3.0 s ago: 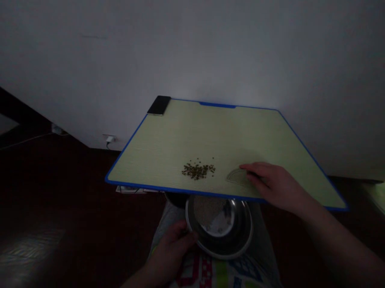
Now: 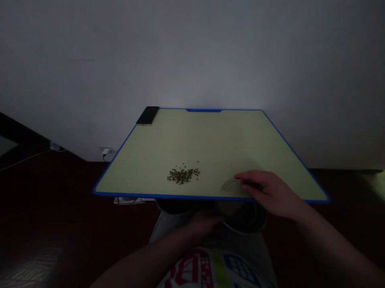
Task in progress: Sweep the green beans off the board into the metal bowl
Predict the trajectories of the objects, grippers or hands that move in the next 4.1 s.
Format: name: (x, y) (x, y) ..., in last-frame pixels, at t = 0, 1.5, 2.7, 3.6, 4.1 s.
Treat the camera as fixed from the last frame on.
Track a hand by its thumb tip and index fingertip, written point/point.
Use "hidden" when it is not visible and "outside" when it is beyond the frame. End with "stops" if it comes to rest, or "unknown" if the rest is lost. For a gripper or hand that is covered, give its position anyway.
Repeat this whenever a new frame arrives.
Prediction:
clear plastic protractor: (234, 186) (206, 154) (208, 165) (221, 174) (208, 175)
metal bowl with pale grains: (242, 214) (232, 215) stops
metal bowl with green beans: (175, 206) (170, 208) (180, 220) (181, 218) (181, 216)
left hand: (231, 218)/(227, 213) (168, 215)/(165, 212) (175, 231)/(176, 229) (175, 229)/(177, 226) (176, 228)/(178, 225)
right hand: (243, 183)/(230, 180) (211, 151)/(204, 148) (213, 160)/(204, 158) (227, 171)/(218, 168) (216, 171)/(206, 168)

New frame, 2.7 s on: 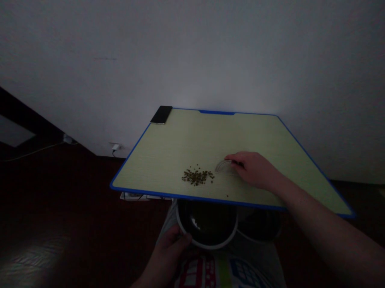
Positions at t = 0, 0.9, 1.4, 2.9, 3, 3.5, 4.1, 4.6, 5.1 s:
clear plastic protractor: (226, 167) (240, 178) (227, 178) (225, 172) (223, 171) (225, 173) (221, 171) (218, 169) (221, 173)
right hand: (233, 163)/(222, 160) (248, 175)/(237, 172) (236, 175)/(225, 171) (233, 170)/(226, 165) (232, 169)/(224, 164) (234, 170)/(225, 165) (229, 168)/(220, 165) (227, 165)/(217, 162) (229, 168)/(219, 165)

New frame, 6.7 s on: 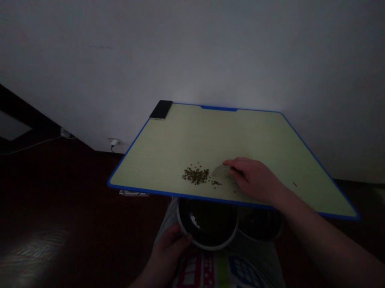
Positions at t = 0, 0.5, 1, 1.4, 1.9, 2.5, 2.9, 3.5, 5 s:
clear plastic protractor: (222, 174) (221, 175) (220, 173) (215, 172) (217, 181) (226, 177) (235, 182) (209, 187) (220, 190)
right hand: (232, 169)/(220, 165) (233, 171)/(221, 167) (231, 169)/(219, 166) (224, 169)/(211, 165) (227, 174)/(213, 173) (235, 173)/(223, 171) (244, 179)/(233, 175) (218, 183)/(206, 181) (229, 186)/(217, 183)

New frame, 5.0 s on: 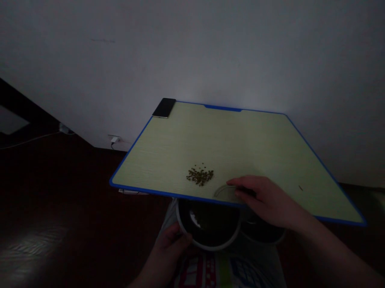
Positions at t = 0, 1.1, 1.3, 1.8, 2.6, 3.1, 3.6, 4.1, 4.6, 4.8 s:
clear plastic protractor: (226, 194) (220, 169) (217, 172) (228, 180) (234, 188) (228, 190) (224, 187) (218, 184) (214, 190) (216, 196)
right hand: (236, 189)/(223, 186) (229, 167)/(220, 161) (225, 168)/(214, 164) (239, 177)/(226, 173) (246, 184)/(232, 180) (240, 186)/(225, 182) (236, 184)/(223, 179) (227, 182)/(214, 177) (224, 186)/(209, 183) (226, 191)/(211, 189)

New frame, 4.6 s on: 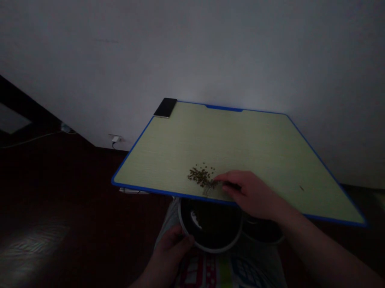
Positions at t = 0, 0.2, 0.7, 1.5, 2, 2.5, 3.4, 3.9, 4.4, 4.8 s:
clear plastic protractor: (215, 189) (217, 195) (242, 183) (235, 185) (229, 189) (237, 188) (227, 186) (235, 178) (230, 181) (237, 189)
right hand: (224, 185)/(210, 182) (227, 190)/(212, 188) (252, 180)/(241, 176) (243, 177)/(229, 177) (239, 182)/(225, 179) (247, 183)/(232, 180) (237, 185)/(224, 179) (247, 177)/(237, 171) (242, 177)/(228, 174) (249, 185)/(235, 181)

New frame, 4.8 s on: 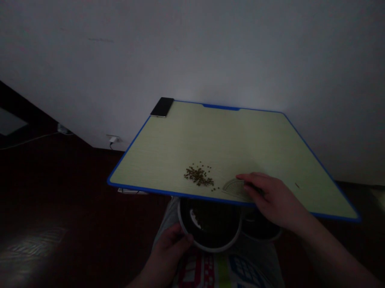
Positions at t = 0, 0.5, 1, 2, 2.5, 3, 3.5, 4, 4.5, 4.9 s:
clear plastic protractor: (234, 187) (229, 183) (227, 183) (223, 185) (225, 181) (222, 183) (220, 181) (220, 182) (219, 184) (216, 187)
right hand: (245, 183)/(232, 179) (242, 179)/(228, 177) (238, 179)/(226, 175) (235, 180)/(223, 177) (236, 178)/(224, 174) (233, 180)/(220, 177) (230, 178)/(218, 175) (231, 179)/(219, 176) (229, 180)/(216, 177) (226, 183)/(212, 180)

